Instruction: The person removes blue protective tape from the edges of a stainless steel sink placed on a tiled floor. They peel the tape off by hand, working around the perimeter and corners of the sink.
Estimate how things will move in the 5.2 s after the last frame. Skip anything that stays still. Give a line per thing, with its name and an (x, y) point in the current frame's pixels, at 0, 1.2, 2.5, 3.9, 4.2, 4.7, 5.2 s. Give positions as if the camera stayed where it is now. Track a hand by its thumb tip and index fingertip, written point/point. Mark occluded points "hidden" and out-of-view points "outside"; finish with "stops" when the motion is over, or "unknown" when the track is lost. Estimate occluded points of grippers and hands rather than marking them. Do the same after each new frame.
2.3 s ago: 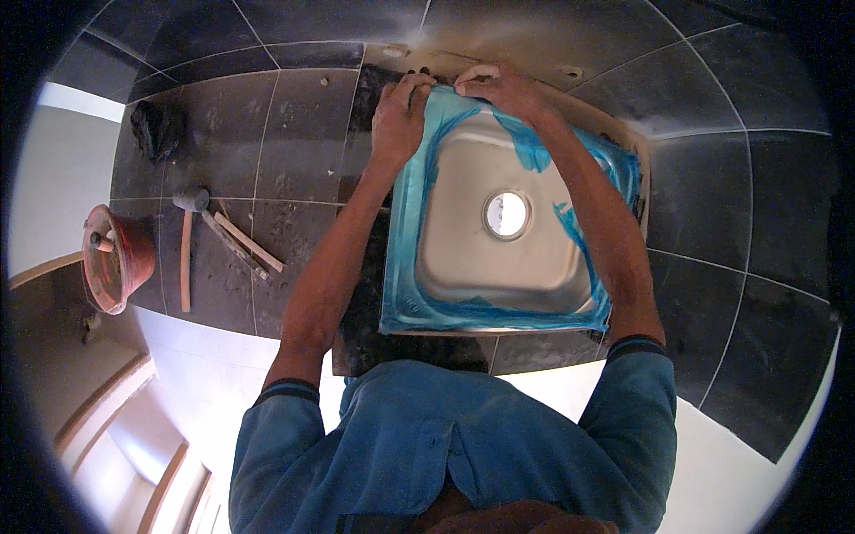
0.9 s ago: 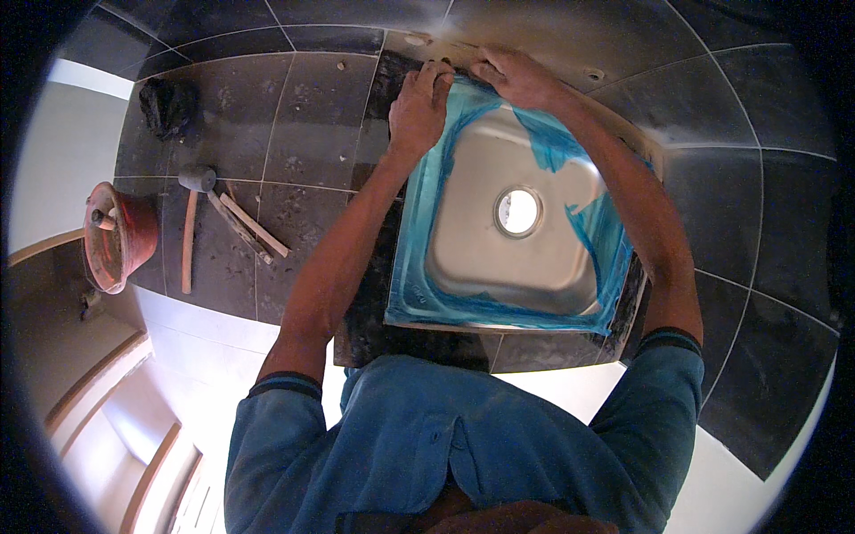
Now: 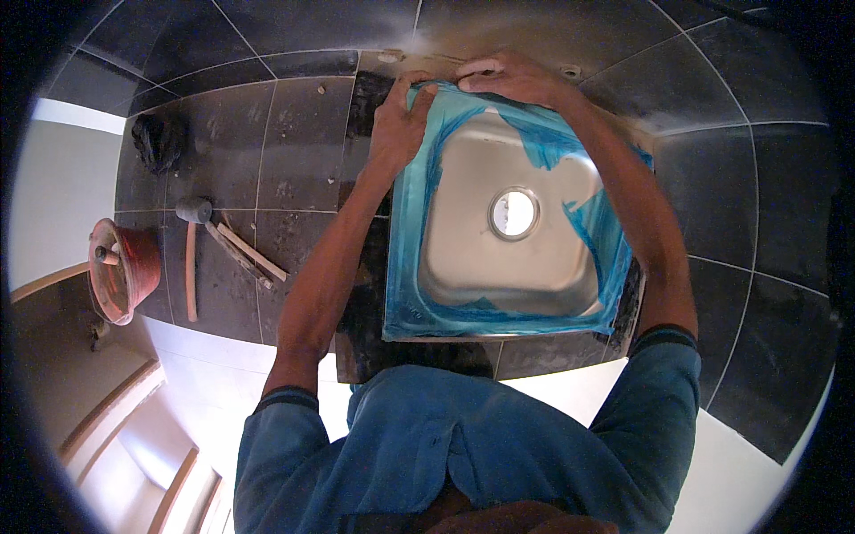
stainless steel sink with blue protective film: (510, 220) (513, 220) (622, 388) (614, 435) (612, 439) (610, 436) (614, 431)
left hand: (435, 87)/(422, 76) (430, 84)/(427, 78) (397, 383)/(328, 343) (362, 445)/(358, 438) (364, 443)/(360, 438) (355, 450)/(352, 444) (341, 449)/(338, 428)
right hand: (460, 82)/(459, 75) (459, 86)/(451, 68) (740, 374)/(740, 345) (684, 418)/(699, 413) (688, 424)/(697, 423) (698, 410)/(714, 401) (702, 403)/(710, 402)

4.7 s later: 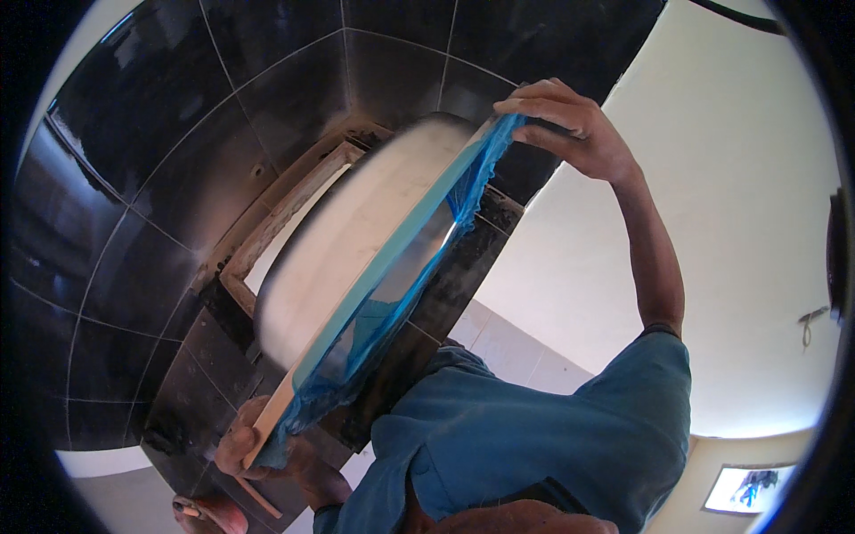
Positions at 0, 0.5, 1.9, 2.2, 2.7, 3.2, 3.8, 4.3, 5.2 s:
stainless steel sink with blue protective film: (377, 267) (373, 262) (361, 271) (349, 282) (370, 298) (394, 277) (395, 287) (396, 292) (412, 295)
left hand: (277, 441)/(246, 422) (273, 447)/(243, 424) (287, 418)/(242, 404) (302, 373)/(274, 339) (303, 392)/(286, 385) (274, 398)/(240, 376) (285, 382)/(264, 380) (310, 387)/(268, 374) (320, 377)/(288, 372)
right hand: (519, 140)/(508, 119) (508, 135)/(501, 125) (441, 199)/(414, 171) (440, 187)/(421, 174) (430, 203)/(420, 186) (416, 214)/(402, 191) (410, 209)/(393, 191) (420, 208)/(405, 189) (425, 218)/(415, 197)

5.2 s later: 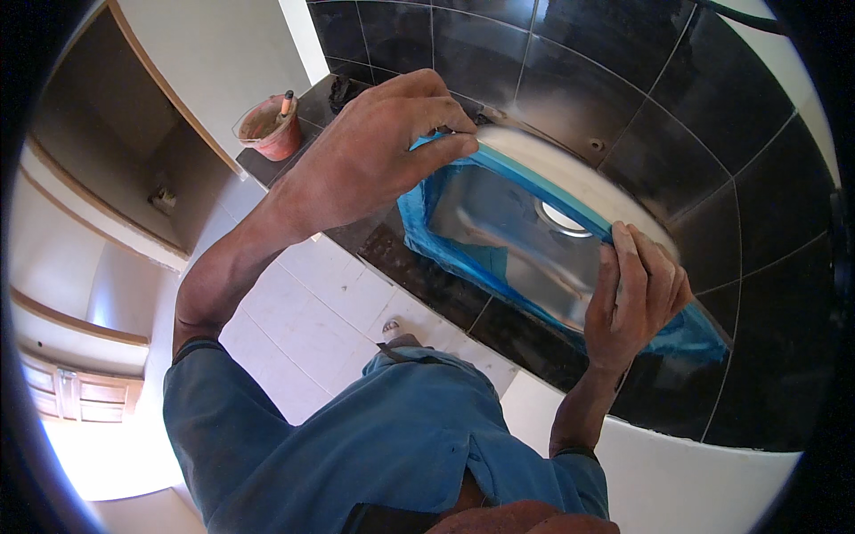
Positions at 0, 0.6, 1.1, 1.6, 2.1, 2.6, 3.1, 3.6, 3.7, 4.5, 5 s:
stainless steel sink with blue protective film: (537, 235) (534, 233) (539, 231) (542, 227) (545, 229) (545, 227) (549, 229) (550, 225) (551, 227) (563, 234) (558, 232)
left hand: (466, 152)/(465, 134) (473, 154)/(478, 135) (479, 153)/(487, 137) (481, 137)/(490, 120) (505, 167)/(514, 148) (516, 185)/(527, 144) (513, 165)/(529, 150) (516, 178)/(517, 165) (524, 174)/(527, 152) (591, 233)/(598, 216) (556, 226)/(581, 194)
right hand: (600, 252)/(616, 230) (603, 244)/(616, 221) (603, 240)/(616, 218) (604, 237)/(618, 213) (602, 232)/(616, 210) (604, 233)/(617, 210) (603, 230)/(618, 207) (597, 238)/(614, 217) (598, 237)/(614, 215) (597, 232)/(616, 206) (580, 227)/(588, 193)

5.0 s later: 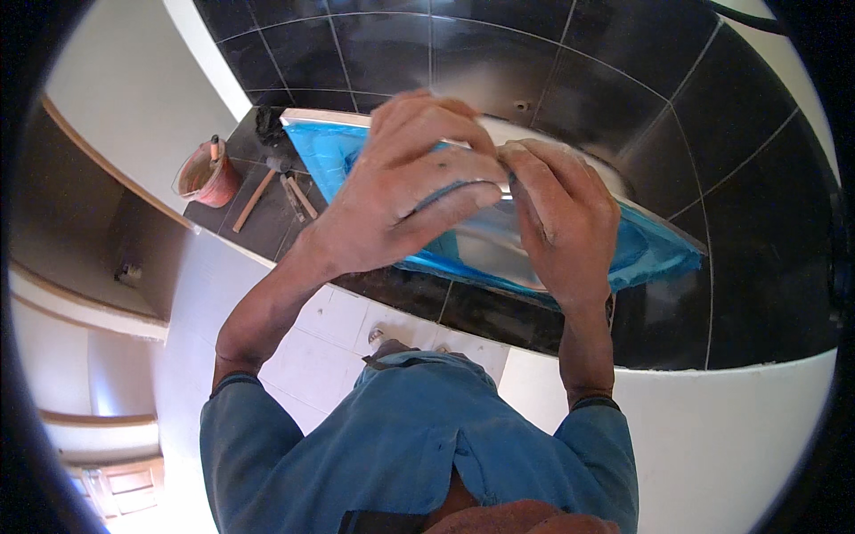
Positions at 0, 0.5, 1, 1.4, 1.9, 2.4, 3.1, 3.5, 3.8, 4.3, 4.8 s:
stainless steel sink with blue protective film: (481, 203) (484, 193) (458, 185) (450, 189) (462, 204) (457, 203) (457, 201) (460, 200) (464, 203) stops
left hand: (477, 197)/(492, 157) (456, 159)/(468, 123) (454, 189)/(475, 149) (443, 188)/(472, 154) (438, 208)/(465, 173) (436, 218)/(463, 186) (430, 224)/(461, 186) (431, 217)/(462, 183) (430, 217)/(462, 186) unknown
right hand: (507, 191)/(503, 153) (610, 312)/(611, 276) (545, 205)/(538, 178) (552, 208)/(541, 180) (552, 266)/(558, 245) (555, 252)/(553, 221) (577, 263)/(572, 223) (569, 264)/(573, 234) (568, 291)/(576, 260) (587, 267)/(591, 244) (613, 286)/(623, 247)

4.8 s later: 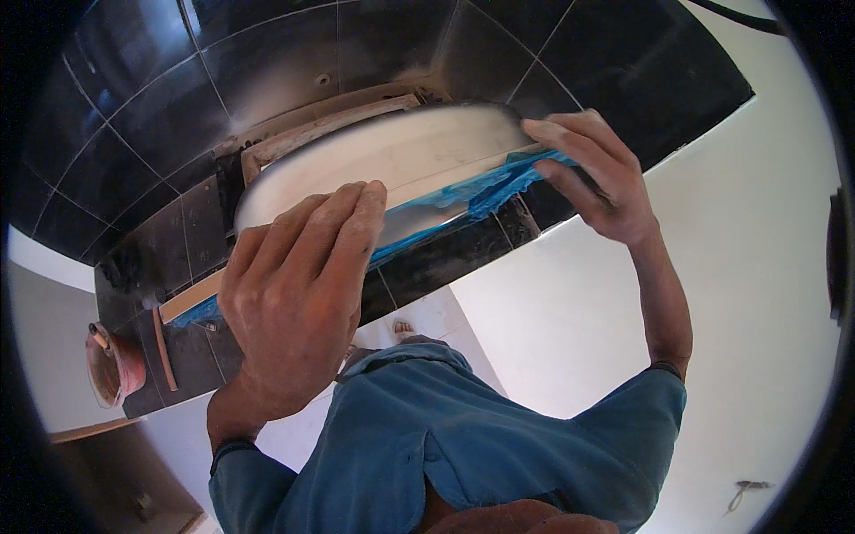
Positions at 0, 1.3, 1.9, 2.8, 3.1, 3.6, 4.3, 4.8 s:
stainless steel sink with blue protective film: (381, 198) (386, 194) (396, 193) (410, 192) (408, 191) (418, 188) stops
right hand: (537, 177)/(528, 143) (524, 174)/(518, 154) (540, 179)/(551, 144) (541, 168)/(539, 142) (538, 166)/(543, 149) (557, 174)/(570, 143) (546, 162)/(557, 146) (557, 160)/(559, 135)

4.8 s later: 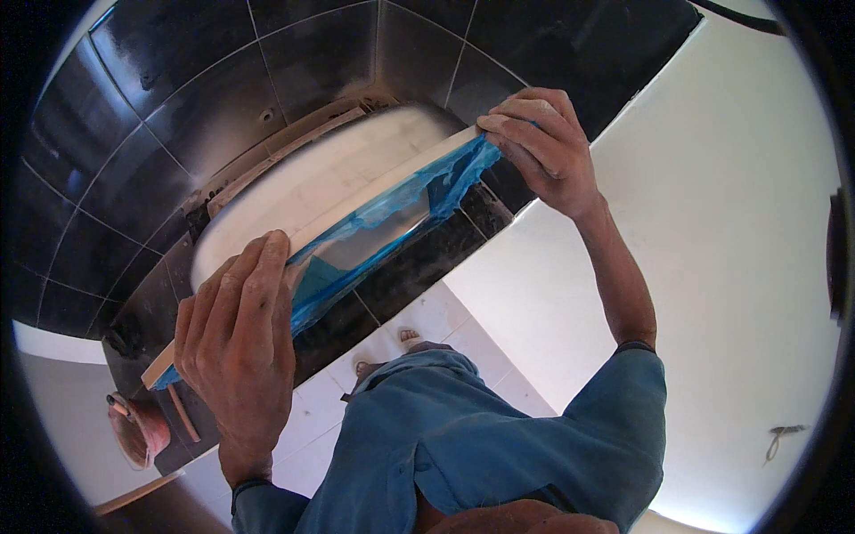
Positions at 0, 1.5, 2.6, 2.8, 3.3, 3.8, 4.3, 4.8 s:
stainless steel sink with blue protective film: (341, 222) (350, 216) (355, 214) (360, 214) (354, 211) (315, 210) (312, 206) (279, 210)
left hand: (280, 284)/(277, 239) (281, 287)/(276, 244) (279, 296)/(277, 250) (273, 292)/(270, 249) (271, 275)/(266, 237) (255, 237)/(243, 178) (145, 388)/(128, 355) (183, 289)/(185, 273)
right hand: (493, 146)/(486, 120) (503, 153)/(517, 143) (517, 156)/(528, 154) (527, 139)/(540, 119) (514, 136)/(531, 118) (458, 121)/(466, 108) (509, 107)/(487, 104) (444, 74)/(440, 76)

